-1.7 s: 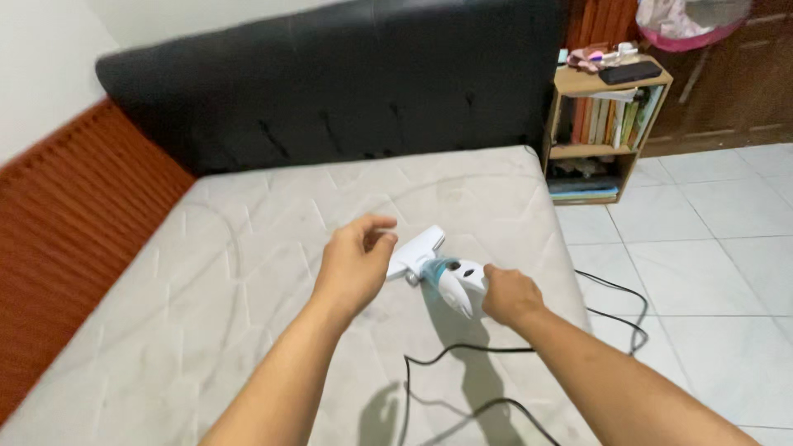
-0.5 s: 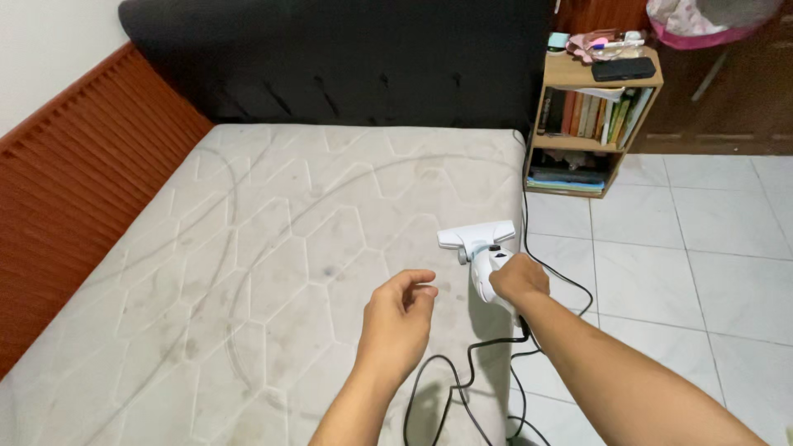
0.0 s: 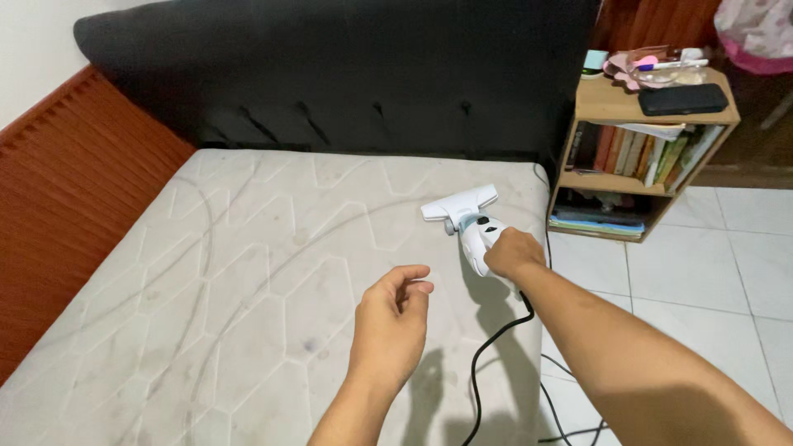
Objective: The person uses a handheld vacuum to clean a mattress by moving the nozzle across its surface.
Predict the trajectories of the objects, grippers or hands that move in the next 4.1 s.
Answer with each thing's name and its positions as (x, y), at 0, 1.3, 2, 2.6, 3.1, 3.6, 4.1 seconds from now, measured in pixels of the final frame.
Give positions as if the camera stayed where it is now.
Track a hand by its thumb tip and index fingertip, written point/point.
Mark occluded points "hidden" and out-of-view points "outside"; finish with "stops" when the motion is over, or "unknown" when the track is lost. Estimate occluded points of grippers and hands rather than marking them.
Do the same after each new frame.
white corded handheld vacuum: (476, 230) (499, 351) (449, 195) (478, 269) outside (484, 330) (469, 210)
left hand: (421, 287)/(427, 272) outside (413, 266)/(422, 251) (408, 389)/(422, 361) outside outside (395, 313)/(406, 297)
right hand: (493, 253)/(503, 247) (518, 368)/(538, 334) (470, 235)/(491, 208) (504, 299)/(514, 272) outside (497, 351)/(516, 324) (500, 225)/(511, 205)

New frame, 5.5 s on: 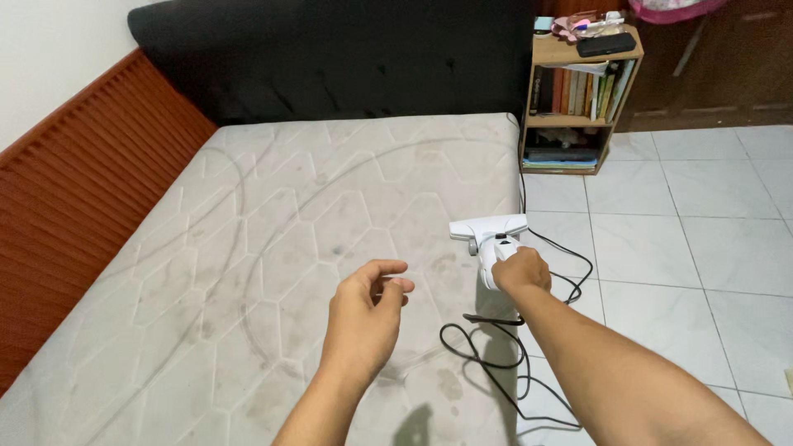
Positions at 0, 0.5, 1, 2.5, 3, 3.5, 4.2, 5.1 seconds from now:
white corded handheld vacuum: (494, 248) (472, 154) (461, 105) (459, 236) (400, 165) (421, 212) (461, 294) (382, 172)
left hand: (393, 284)/(403, 270) (425, 160)/(434, 157) (404, 139)/(411, 137) (385, 238)/(397, 228) (359, 201)/(366, 193) (352, 243)/(362, 232) (370, 386)/(383, 361) (338, 202)/(347, 192)
right hand: (502, 269)/(510, 258) (489, 172)/(503, 159) (483, 116)/(484, 111) (510, 258)/(502, 234) (434, 178)/(428, 167) (466, 233)/(458, 219) (486, 314)/(493, 286) (414, 172)/(410, 160)

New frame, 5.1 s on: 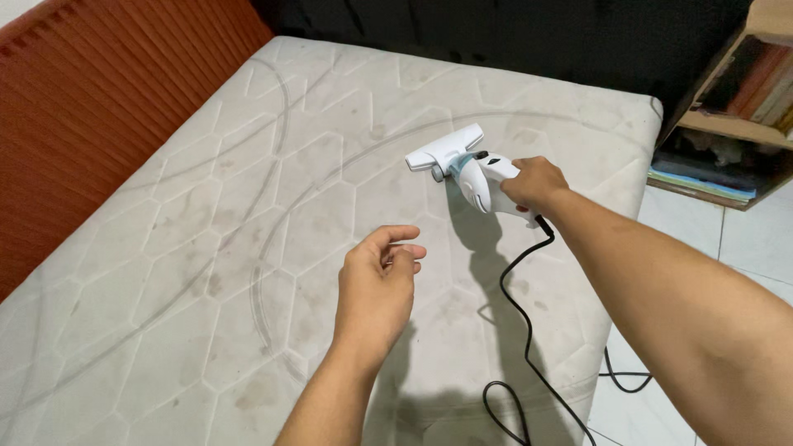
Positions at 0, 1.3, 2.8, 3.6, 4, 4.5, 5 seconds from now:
white corded handheld vacuum: (471, 172) (491, 199) (520, 257) (508, 223) (494, 181) (468, 142) (488, 194)
left hand: (402, 252)/(419, 235) (399, 250)/(417, 231) (408, 369)/(428, 335) (428, 255)/(447, 232) (427, 213)/(440, 195) (421, 199)/(432, 185) (405, 244)/(423, 223)
right hand: (513, 188)/(512, 165) (542, 226)/(549, 200) (560, 255)/(574, 221) (543, 230)/(552, 210) (541, 178)/(548, 159) (503, 159)/(511, 137) (538, 198)/(530, 176)

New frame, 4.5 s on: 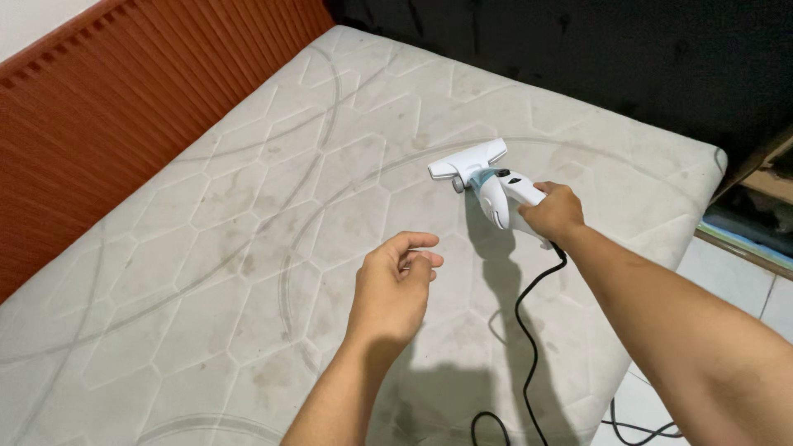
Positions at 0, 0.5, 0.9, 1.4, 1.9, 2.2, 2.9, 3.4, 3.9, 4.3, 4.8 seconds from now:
white corded handheld vacuum: (489, 187) (499, 244) (523, 314) (509, 247) (494, 203) (471, 181) (454, 150) (492, 261) (510, 350) (488, 284) (476, 145)
left hand: (421, 260)/(435, 245) (396, 307)/(417, 286) (362, 400)/(388, 371) (421, 275)/(441, 262) (428, 192)/(442, 180) (423, 183)/(435, 175) (388, 209)/(402, 198) (376, 348)/(400, 325) outside (413, 352)/(432, 334) (442, 168)/(454, 161)
right hand: (521, 210)/(534, 188) (547, 259)/(545, 233) (580, 344)/(575, 312) (558, 273)/(557, 242) (547, 218)/(545, 196) (505, 213)/(511, 189) (489, 167)/(484, 155) (540, 285)/(535, 268) (547, 392)/(561, 356) (524, 318)/(528, 298) (490, 169)/(498, 160)

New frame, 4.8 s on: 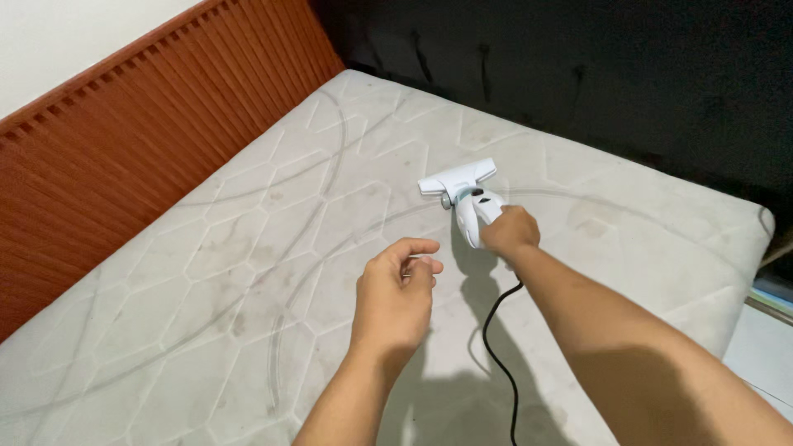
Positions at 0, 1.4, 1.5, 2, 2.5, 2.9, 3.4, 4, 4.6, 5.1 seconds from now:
white corded handheld vacuum: (470, 203) outside outside (523, 355) (522, 239) (550, 387) outside outside outside outside
left hand: (420, 262)/(435, 250) outside outside outside (448, 397)/(465, 382) outside unknown
right hand: (485, 230)/(493, 218) outside outside (572, 412)/(577, 382) (569, 277)/(567, 261) outside/(604, 420) outside outside outside outside

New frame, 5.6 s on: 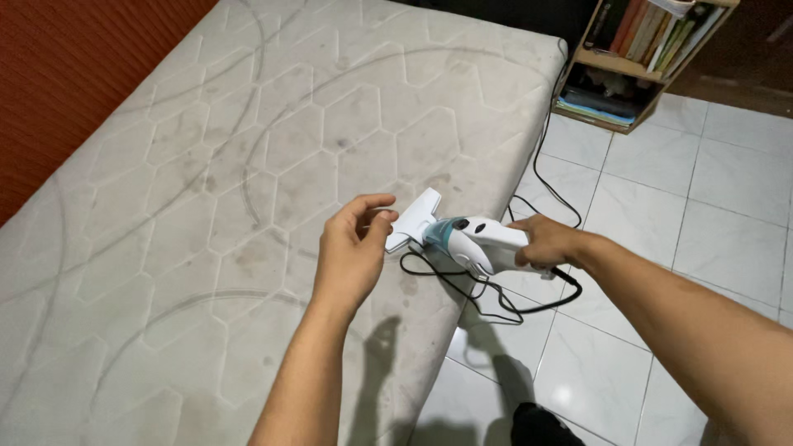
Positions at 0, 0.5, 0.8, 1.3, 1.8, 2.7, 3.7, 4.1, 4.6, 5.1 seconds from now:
white corded handheld vacuum: (455, 237) (415, 182) (391, 147) (423, 208) (402, 200) (334, 143) (383, 215) (320, 126) (315, 138) (411, 301)
left hand: (384, 213)/(392, 200) (342, 188)/(349, 178) (341, 185)/(348, 175) (352, 213)/(362, 200) (348, 211)/(356, 200) (271, 148)/(280, 139) (320, 215)/(331, 204) (283, 150)/(291, 142) (267, 171)/(277, 162) (329, 362)/(341, 344)
right hand: (522, 262)/(500, 241) (462, 203)/(457, 183) (436, 162)/(433, 150) (486, 230)/(470, 209) (455, 224)/(447, 201) (383, 166)/(371, 153) (424, 237)/(418, 219) (351, 150)/(353, 126) (344, 158)/(347, 136) (482, 314)/(459, 279)

